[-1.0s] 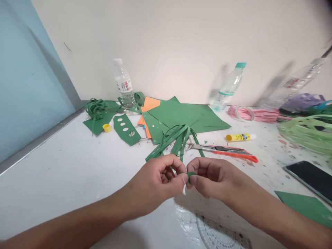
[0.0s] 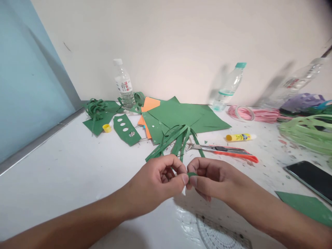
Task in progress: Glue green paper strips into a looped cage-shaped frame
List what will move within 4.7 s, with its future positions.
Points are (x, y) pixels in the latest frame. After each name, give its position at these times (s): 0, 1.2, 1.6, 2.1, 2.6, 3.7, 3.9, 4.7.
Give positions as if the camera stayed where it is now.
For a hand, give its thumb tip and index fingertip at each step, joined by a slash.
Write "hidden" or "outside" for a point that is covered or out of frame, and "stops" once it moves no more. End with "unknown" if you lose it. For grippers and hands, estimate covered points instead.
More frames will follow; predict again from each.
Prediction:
small green paper ring: (191, 176) (191, 178) (192, 178) (191, 178) (191, 176) (191, 176) (191, 175) (186, 165)
left hand: (189, 177)/(185, 181) (189, 178)/(184, 183) (189, 179)/(184, 183) (189, 176)/(184, 180) (187, 172)/(181, 178) (189, 174)/(181, 179) (188, 171)/(180, 177) (180, 164)/(178, 165)
right hand: (185, 182)/(193, 184) (185, 184)/(193, 185) (187, 185)/(192, 185) (193, 179)/(194, 183) (194, 167)/(189, 166) (192, 174)/(193, 179) unknown

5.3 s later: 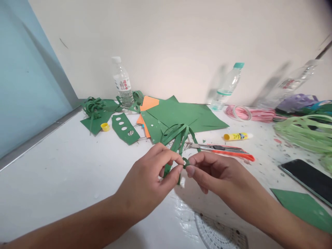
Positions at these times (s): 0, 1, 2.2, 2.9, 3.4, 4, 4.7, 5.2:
left hand: (177, 168)/(181, 169) (175, 173)/(183, 178) (174, 167)/(177, 172) (176, 169)/(178, 173) (177, 169)/(185, 171) (177, 171)/(185, 177) (175, 163)/(184, 163) (179, 168)/(179, 176)
right hand: (185, 166)/(185, 174) (187, 173)/(187, 181) (187, 172)/(189, 179) (187, 172)/(189, 176) (188, 172)/(190, 179) (188, 175)/(189, 182) (188, 176)/(191, 180) (185, 172)/(186, 178)

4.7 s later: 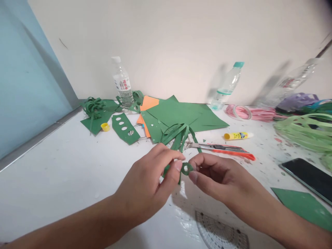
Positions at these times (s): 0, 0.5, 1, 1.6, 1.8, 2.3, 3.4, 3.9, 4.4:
small green paper ring: (186, 169) (188, 168) (187, 169) (186, 171) (184, 170) (184, 166) (178, 155) (167, 193) (158, 209)
left hand: (175, 163)/(184, 163) (179, 167)/(179, 176) (180, 166)/(183, 171) (181, 167)/(183, 175) (179, 168)/(179, 177) (178, 163)/(179, 173) (173, 154)/(174, 163) (167, 191)/(162, 200) (174, 122)/(177, 115)
right hand: (188, 175)/(191, 179) (185, 172)/(187, 178) (187, 173)/(189, 178) (186, 174)/(191, 182) (187, 170)/(190, 178) (184, 175)/(188, 174) (197, 143)/(200, 155) (215, 125)/(211, 134) (201, 133)/(201, 136)

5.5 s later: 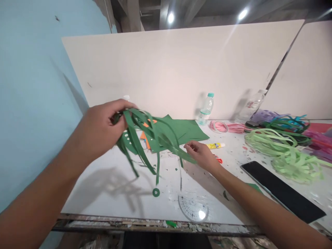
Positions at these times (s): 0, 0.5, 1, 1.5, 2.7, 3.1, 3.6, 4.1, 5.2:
bunch of dark green paper strips: (141, 133) (129, 173) (129, 177) (131, 173) (131, 170) (130, 172) (131, 175) (131, 176) (127, 166)
yellow glue stick: (216, 146) (216, 146) (216, 146) (208, 149) (218, 146) (210, 146) (210, 148) (215, 139) (172, 160)
left hand: (127, 119)/(138, 117) (124, 158)/(129, 155) (125, 167)/(129, 168) (134, 156)/(139, 158) (139, 165)/(140, 167) (142, 167)/(141, 170) (144, 172)/(144, 171) (148, 173)/(148, 173) (153, 173)/(154, 179)
right hand: (183, 147)/(184, 146) (182, 147)/(183, 153) (191, 160)/(192, 162) (211, 153)/(202, 149) (217, 145)/(217, 142) (205, 146)/(206, 143) (203, 148)/(206, 147) (203, 138)/(206, 141) (164, 155)/(168, 169)

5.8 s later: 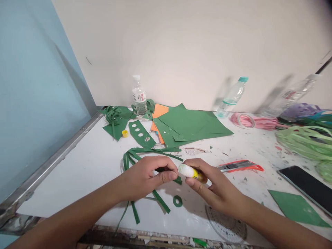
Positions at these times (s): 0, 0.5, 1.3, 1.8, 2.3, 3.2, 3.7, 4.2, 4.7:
bunch of dark green paper strips: (137, 163) (137, 162) (137, 163) (135, 164) (136, 165) (138, 167) (139, 167) (138, 167) (141, 168)
yellow glue stick: (191, 172) (190, 175) (186, 177) (185, 182) (187, 181) (187, 182) (187, 182) (186, 181) (188, 192)
left hand: (178, 173)/(176, 179) (178, 173)/(174, 181) (180, 177)/(173, 180) (180, 183)/(172, 183) (186, 181)/(174, 184) (188, 178)/(175, 185) (189, 179)/(175, 184) (187, 181)/(174, 182) (185, 190)/(174, 189)
right hand: (186, 180)/(182, 172) (183, 182)/(185, 173) (185, 184)/(180, 181) (181, 189)/(177, 183) (182, 187)/(181, 178) (182, 187)/(180, 180) (183, 188)/(182, 178) (182, 188)/(180, 178) (181, 198)/(178, 184)

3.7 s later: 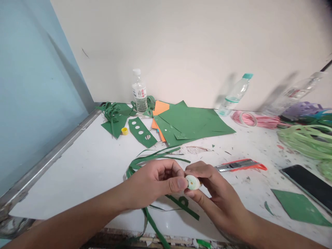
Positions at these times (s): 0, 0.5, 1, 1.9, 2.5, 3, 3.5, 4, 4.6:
bunch of dark green paper strips: (141, 167) (141, 167) (144, 169) (143, 170) (143, 170) (145, 169) (144, 169) (145, 168) (152, 168)
yellow glue stick: (192, 183) (192, 183) (195, 195) (193, 195) (193, 184) (194, 189) (195, 193) (197, 196) (198, 179)
left hand: (197, 182)/(180, 186) (196, 184)/(179, 184) (194, 194)/(180, 191) (200, 193)/(182, 191) (191, 177)/(178, 195) (197, 186)/(178, 197) (195, 186)/(178, 200) (197, 189)/(179, 200) (178, 177)/(170, 199)
right hand: (188, 189)/(187, 179) (187, 190)/(185, 180) (187, 200)/(184, 186) (188, 202)/(185, 193) (191, 192)/(188, 182) (189, 197)/(186, 182) (189, 205)/(186, 187) (189, 206)/(188, 191) (196, 187)/(194, 181)

